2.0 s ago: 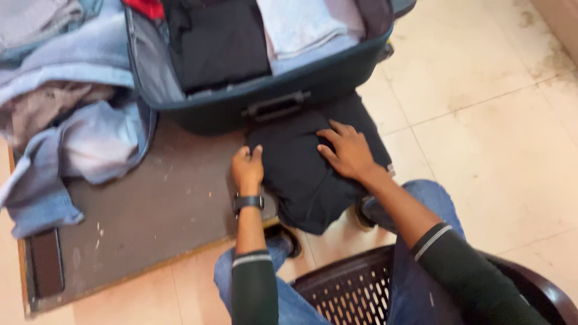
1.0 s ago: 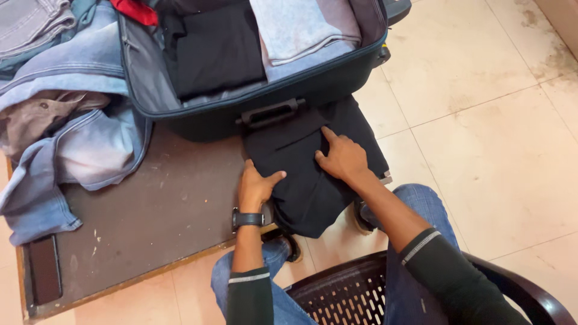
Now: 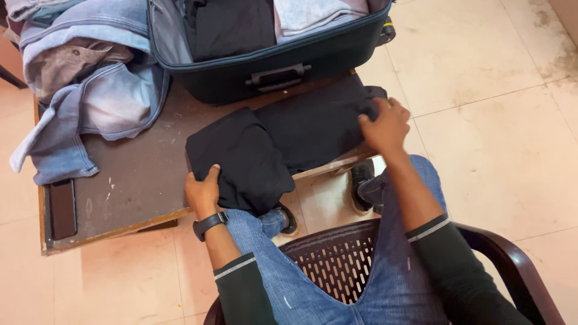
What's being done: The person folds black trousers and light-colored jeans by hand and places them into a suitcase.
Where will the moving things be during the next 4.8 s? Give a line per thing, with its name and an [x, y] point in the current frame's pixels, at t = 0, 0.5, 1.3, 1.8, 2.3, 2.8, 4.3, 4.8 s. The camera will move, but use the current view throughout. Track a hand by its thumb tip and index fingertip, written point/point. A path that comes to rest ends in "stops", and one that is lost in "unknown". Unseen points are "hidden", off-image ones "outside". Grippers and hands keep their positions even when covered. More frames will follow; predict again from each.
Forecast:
black trousers: [278, 140] [276, 144] [333, 121] [329, 123] [331, 124] [327, 126] [325, 122] [330, 126]
left hand: [216, 167]/[194, 172] [204, 158]/[185, 142] [324, 134]/[317, 121] [283, 130]/[275, 128] [280, 125]/[276, 120] [281, 129]/[278, 122] [262, 117]/[260, 110] [274, 117]/[265, 113]
right hand: [357, 122]/[371, 104] [373, 120]/[378, 115] [368, 119]/[377, 113] [313, 167]/[306, 156] [308, 163]/[307, 157] [304, 169]/[302, 159] [306, 160]/[302, 159] [304, 169]/[297, 164]

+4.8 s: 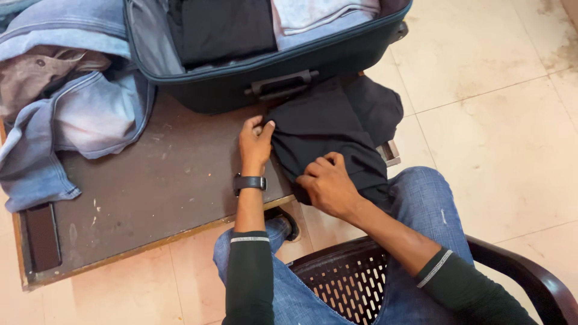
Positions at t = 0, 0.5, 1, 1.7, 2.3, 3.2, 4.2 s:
black trousers: [334, 135] [337, 137] [336, 135] [329, 129] [321, 128] [271, 158] [292, 153]
left hand: [271, 124]/[261, 118] [259, 117]/[253, 113] [331, 111]/[325, 100] [341, 133]/[325, 116] [342, 170]/[344, 161] [225, 206]/[228, 188] [336, 202]/[324, 174]
right hand: [308, 186]/[300, 180] [309, 191]/[308, 185] [346, 154]/[346, 151] [384, 100]/[400, 103] [380, 109]/[380, 118] [301, 173]/[288, 155] [314, 137]/[316, 126]

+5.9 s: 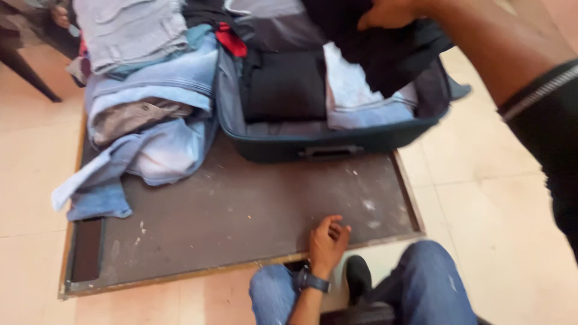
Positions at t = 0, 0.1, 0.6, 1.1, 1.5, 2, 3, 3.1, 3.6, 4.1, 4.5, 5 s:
black trousers: hidden [329, 59] [291, 105] [281, 94] [288, 93] [284, 95] [283, 97] [284, 95] [287, 93] [290, 96] [291, 95] [293, 100]
left hand: [350, 228]/[342, 219] [348, 227]/[341, 220] [348, 224]/[343, 219] [350, 222]/[344, 217] [351, 223]/[344, 217] [348, 222]/[342, 219] [351, 223]/[344, 218] [352, 224]/[345, 218] [352, 224]/[345, 218] [333, 221]/[332, 219] [334, 218]/[332, 217] [339, 221]/[337, 217]

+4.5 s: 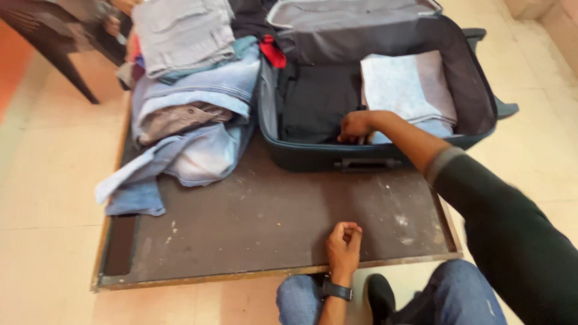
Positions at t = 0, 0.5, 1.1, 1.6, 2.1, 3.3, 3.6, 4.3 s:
light grey jeans: [185, 34] [185, 34] [185, 34] [185, 34] [185, 34] [146, 145] [131, 189] [346, 184]
left hand: [358, 228]/[355, 227] [364, 230]/[362, 227] [345, 129]/[344, 122] [340, 134]/[326, 131] [254, 85]/[250, 80] unknown
right hand: [345, 137]/[348, 136] [395, 225]/[404, 207] [393, 224]/[398, 208] [392, 225]/[398, 208] [393, 227]/[399, 210] [386, 239]/[396, 215] [338, 276]/[344, 232] outside

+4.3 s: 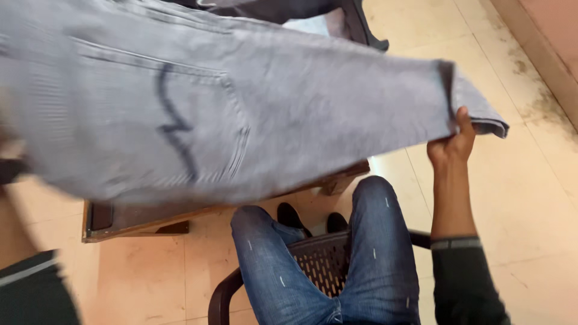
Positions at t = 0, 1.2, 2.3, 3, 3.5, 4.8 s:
light grey jeans: [262, 113] [285, 159] [280, 156] [282, 156] [286, 156] [288, 199]
left hand: [65, 92]/[76, 106] [265, 184]/[253, 166] [283, 198]/[272, 180] [275, 185]/[266, 172] [279, 173]/[268, 167] [256, 210]/[253, 191]
right hand: [457, 111]/[455, 106] [400, 140]/[411, 129] [345, 171]/[343, 147] [337, 151]/[336, 146] [324, 119]/[323, 120] [391, 176]/[389, 166]

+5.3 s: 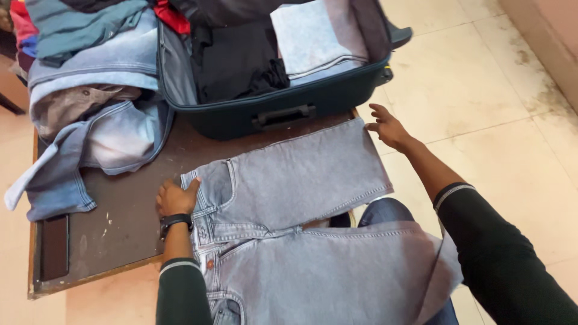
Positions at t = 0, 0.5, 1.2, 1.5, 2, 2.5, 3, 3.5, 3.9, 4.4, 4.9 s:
light grey jeans: [303, 230] [312, 223] [299, 219] [301, 219] [304, 217] [295, 222] [298, 216] [295, 221] [294, 219] [301, 218] [302, 215]
left hand: [200, 180]/[171, 180] [201, 174]/[184, 170] [292, 181]/[284, 158] [218, 186]/[189, 169] [271, 175]/[251, 150] [247, 174]/[226, 152] [285, 167]/[274, 141] [263, 175]/[246, 147] [232, 171]/[210, 151] [211, 196]/[198, 200] [215, 198]/[207, 198]
right hand: [369, 128]/[369, 113] [377, 107]/[383, 103] [302, 176]/[307, 148] [320, 160]/[333, 132] [323, 159]/[336, 131] [358, 148]/[354, 154] [306, 151]/[309, 133] [306, 162]/[314, 134] [305, 160]/[312, 132] [310, 160]/[317, 131] [312, 177]/[318, 149]

